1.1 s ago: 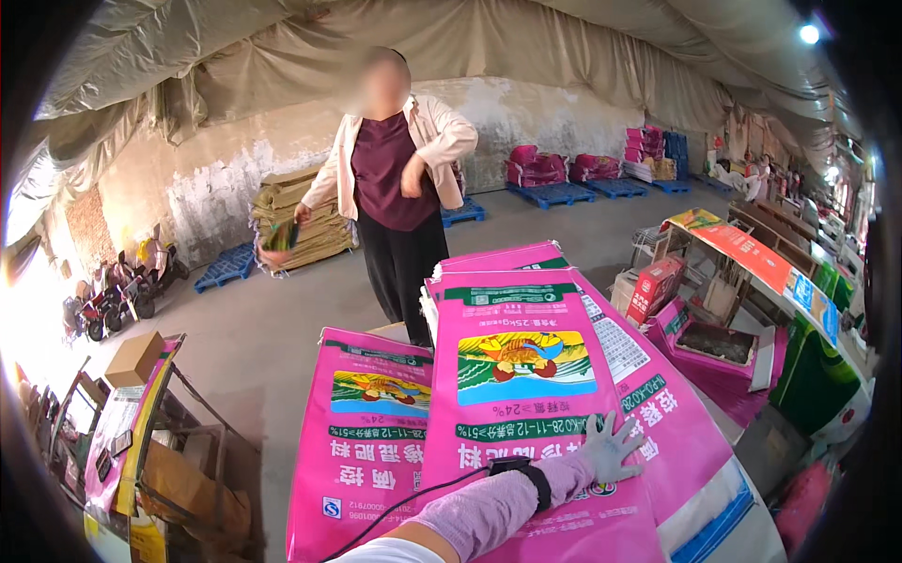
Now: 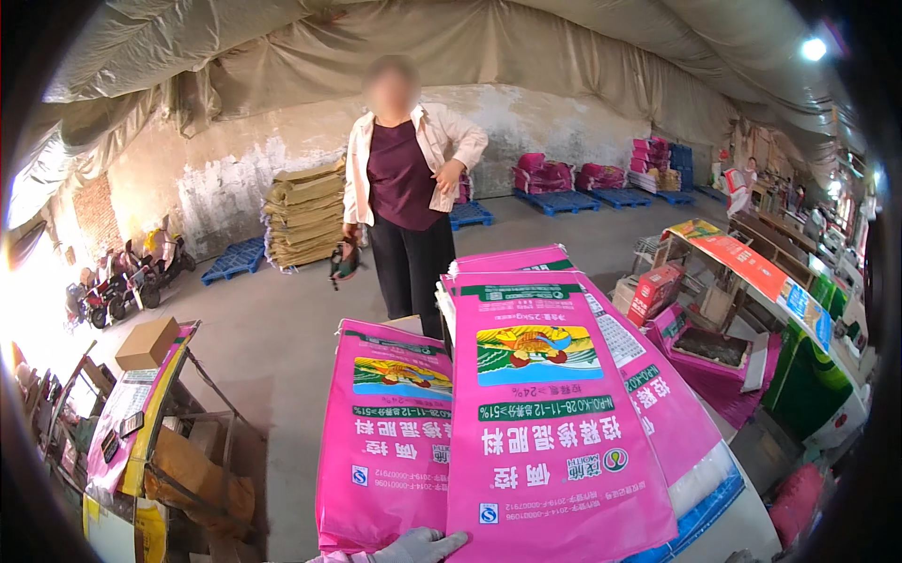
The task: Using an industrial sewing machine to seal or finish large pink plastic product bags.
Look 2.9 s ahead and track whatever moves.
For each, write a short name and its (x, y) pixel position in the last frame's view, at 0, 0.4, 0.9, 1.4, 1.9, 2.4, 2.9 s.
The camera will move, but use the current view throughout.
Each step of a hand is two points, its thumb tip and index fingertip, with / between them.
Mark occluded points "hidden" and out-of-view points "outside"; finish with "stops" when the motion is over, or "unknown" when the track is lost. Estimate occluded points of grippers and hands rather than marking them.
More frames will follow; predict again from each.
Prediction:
pink printed plastic fertilizer bag: (544, 403) (551, 399) (558, 397) (543, 401) (544, 404) (533, 401) (388, 387)
left hand: (463, 537)/(456, 552) (460, 532)/(464, 539) (465, 538)/(466, 544) (447, 547)/(446, 535) (471, 526)/(473, 519) (489, 558)/(501, 555) (344, 492)/(350, 499)
right hand: outside outside (482, 562)/(479, 558) (624, 559)/(629, 549) (656, 518)/(665, 501) (660, 510)/(659, 496) (559, 479)/(552, 464)

